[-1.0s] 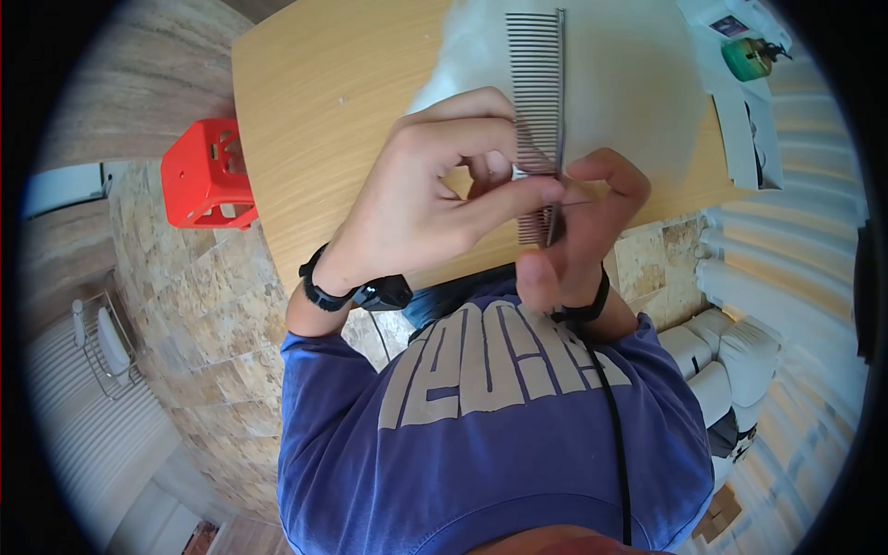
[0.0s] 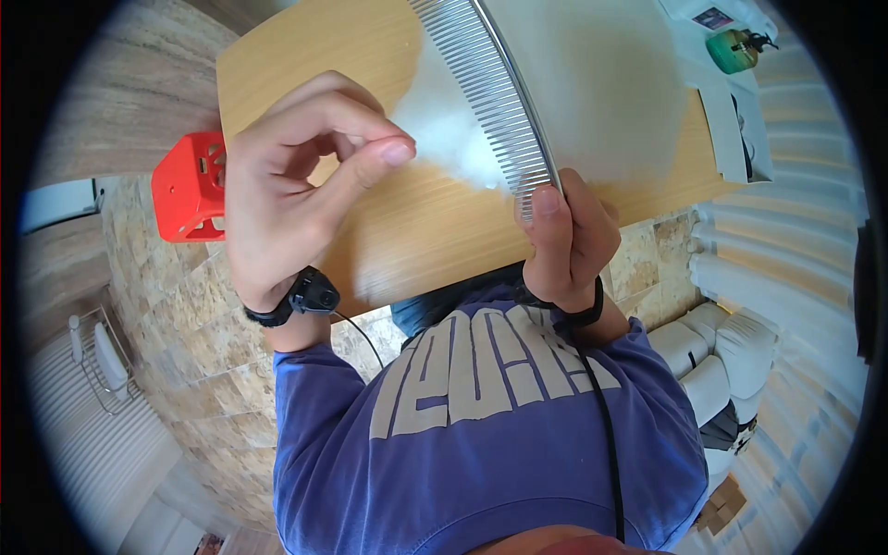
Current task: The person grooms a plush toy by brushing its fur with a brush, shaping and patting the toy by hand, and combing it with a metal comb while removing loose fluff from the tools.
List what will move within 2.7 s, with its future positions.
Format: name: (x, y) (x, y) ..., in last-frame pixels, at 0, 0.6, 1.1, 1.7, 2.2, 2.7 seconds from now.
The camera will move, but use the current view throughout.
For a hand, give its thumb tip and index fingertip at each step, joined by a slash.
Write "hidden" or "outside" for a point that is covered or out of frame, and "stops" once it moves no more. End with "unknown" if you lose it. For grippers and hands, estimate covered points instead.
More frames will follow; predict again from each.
metal comb: (495, 94) (534, 94) (521, 92) (611, 93) (543, 145) (471, 306)
left hand: (399, 154)/(387, 147) (206, 99)/(218, 82) (243, 144)/(212, 72) (288, 101)/(277, 48) (463, 129)/(454, 74) unknown
right hand: (532, 187)/(534, 214) (566, 195)/(548, 228) (566, 196)/(556, 231) (656, 213)/(616, 239) (551, 224)/(565, 234) (529, 278)/(550, 272)

